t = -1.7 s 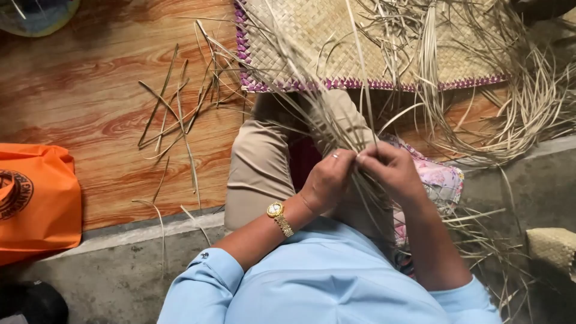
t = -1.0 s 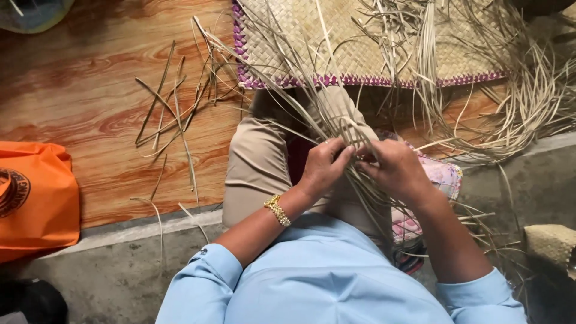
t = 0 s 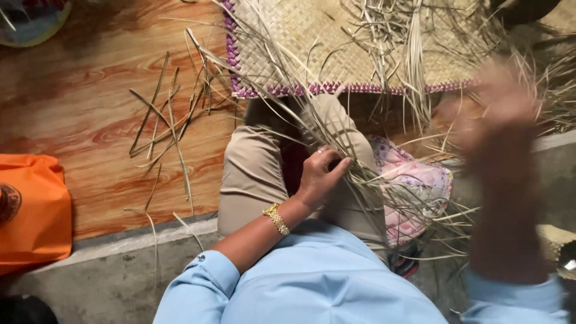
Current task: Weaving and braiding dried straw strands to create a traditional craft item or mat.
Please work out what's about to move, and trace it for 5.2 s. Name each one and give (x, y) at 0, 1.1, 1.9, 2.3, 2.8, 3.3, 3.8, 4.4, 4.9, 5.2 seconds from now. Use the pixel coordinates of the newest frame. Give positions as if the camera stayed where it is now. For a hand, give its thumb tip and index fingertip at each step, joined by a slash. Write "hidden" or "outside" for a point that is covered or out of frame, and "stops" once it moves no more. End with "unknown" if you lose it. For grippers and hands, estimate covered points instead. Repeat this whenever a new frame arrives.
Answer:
partly braided straw bundle: (353, 166) (334, 174) (347, 184) (338, 181) (338, 168) stops
tied bundle of long straw strands: (416, 76) (416, 76) (416, 76) (416, 76) (431, 62) (416, 63) (402, 71) (403, 51) (386, 64) (393, 62)
left hand: (350, 160)/(344, 162) (289, 162)/(292, 152) (352, 181)/(375, 173) (351, 181)/(382, 170) (379, 189)/(381, 157) (316, 82)/(308, 61) (322, 77)/(322, 58) (401, 95)/(431, 71) (382, 127)/(383, 132) (385, 121)/(381, 121)
right hand: (461, 94)/(470, 97) (359, 190)/(354, 185) (429, 156)/(426, 149) (406, 133)/(435, 114) (435, 93)/(462, 70) (426, 99)/(418, 90) (420, 98)/(420, 100) (406, 86)/(402, 82) (378, 86)/(397, 76) (409, 78)/(402, 72)

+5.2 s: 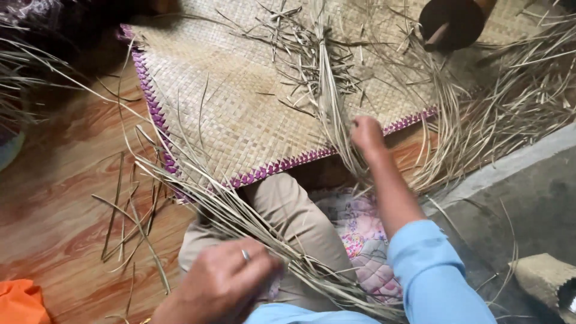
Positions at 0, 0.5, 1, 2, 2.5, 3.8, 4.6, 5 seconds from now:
partly braided straw bundle: (286, 252) (286, 252) (286, 252) (286, 252) (294, 253) (281, 275) stops
tied bundle of long straw strands: (335, 117) (334, 131) stops
left hand: (277, 272)/(279, 264) (255, 255)/(247, 268) (49, 320)/outside (254, 272)/(282, 251) (136, 168)/(141, 167) (270, 254)/(281, 243) (227, 271)/(221, 277) (241, 273)/(235, 274)
right hand: (352, 132)/(346, 126) (272, 252)/(262, 241) (403, 168)/(396, 161) (249, 302)/(253, 292) (309, 304)/(302, 294) (307, 273)/(297, 275) (380, 221)/(371, 205) (319, 270)/(311, 266)

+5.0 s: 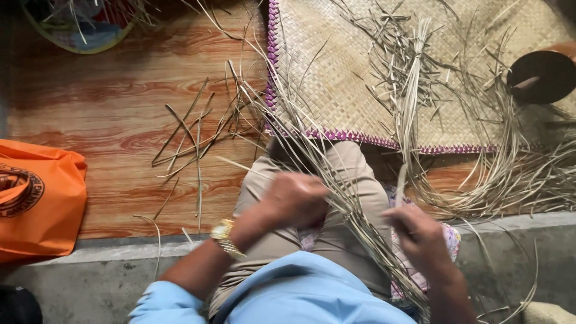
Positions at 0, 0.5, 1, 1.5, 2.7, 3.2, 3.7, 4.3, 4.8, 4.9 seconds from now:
left hand: (323, 200)/(315, 200) (342, 210)/(352, 200) (227, 76)/(237, 69) (228, 74)/(219, 66) (365, 210)/(353, 210) (332, 215)/(338, 208) (342, 209)/(342, 202) (353, 208)/(356, 202) (349, 212)/(353, 210) (346, 214)/(351, 212)
right hand: (388, 223)/(384, 217) (368, 214)/(364, 212) (373, 247)/(373, 243) (398, 268)/(390, 264) (367, 209)/(367, 207) (362, 215)/(362, 211) (367, 216)/(368, 213) (452, 209)/(442, 199) unknown

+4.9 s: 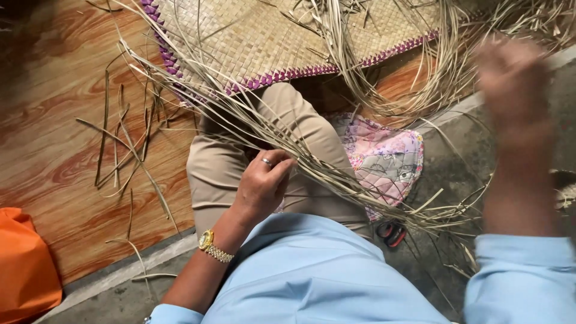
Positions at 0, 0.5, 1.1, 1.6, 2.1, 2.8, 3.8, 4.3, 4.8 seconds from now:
left hand: (289, 166)/(293, 162) (290, 174)/(291, 171) (285, 180)/(286, 177) (290, 159)/(288, 153) (299, 153)/(300, 159) (310, 155)/(305, 153) (299, 162)/(300, 153) (293, 145)/(277, 147) (299, 164)/(297, 165)
right hand: (489, 52)/(487, 66) (432, 139)/(428, 140) (415, 53)/(412, 44) (362, 119)/(369, 118) (317, 183)/(315, 174) (317, 167)/(311, 160) (274, 173)/(254, 166) (313, 153)/(308, 148) (308, 156)/(305, 152)

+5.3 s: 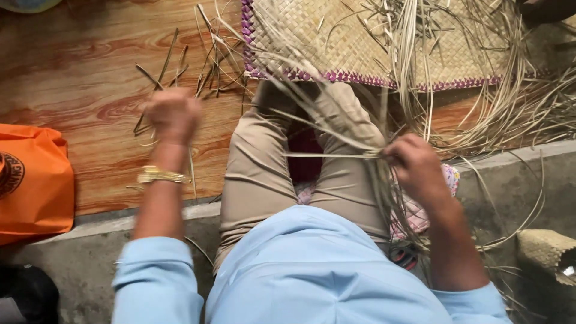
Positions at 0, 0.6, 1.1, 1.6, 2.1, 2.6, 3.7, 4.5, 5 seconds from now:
partly braided straw bundle: (378, 155) (355, 158) (347, 157) (350, 157) (348, 158) (357, 152) (355, 153) (367, 148) (366, 149)
left hand: (189, 103)/(186, 102) (337, 136)/(338, 141) (318, 139)/(321, 139) (208, 117)/(213, 119) (342, 162)/(332, 156) (349, 157)/(349, 154) (339, 160)/(346, 154) (355, 154)/(349, 143) (347, 155)/(356, 149)
right hand: (382, 158)/(383, 157) (360, 154)/(363, 154) (353, 160)/(354, 156) (360, 161)/(359, 159) (357, 155)/(354, 145) (366, 150)/(359, 118) (360, 164)/(363, 151) (375, 155)/(369, 132) (374, 155)/(370, 137)

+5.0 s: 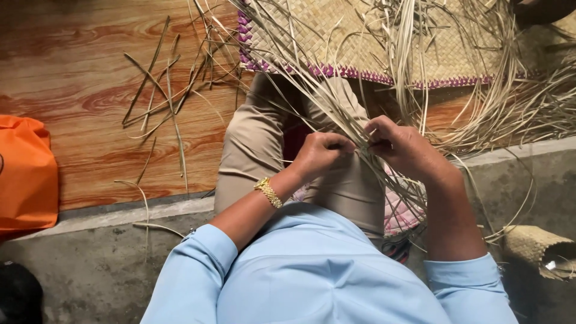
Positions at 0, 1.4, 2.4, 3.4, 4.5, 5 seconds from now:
left hand: (344, 151)/(353, 145) (362, 147)/(360, 148) (369, 153)/(366, 144) (366, 154)/(367, 147) (358, 151)/(362, 146) (359, 148)/(356, 144)
right hand: (372, 151)/(369, 133) (381, 165)/(386, 162) (369, 159)/(375, 151) (371, 163)/(373, 162) (359, 140)/(360, 137) (363, 171)/(371, 169)

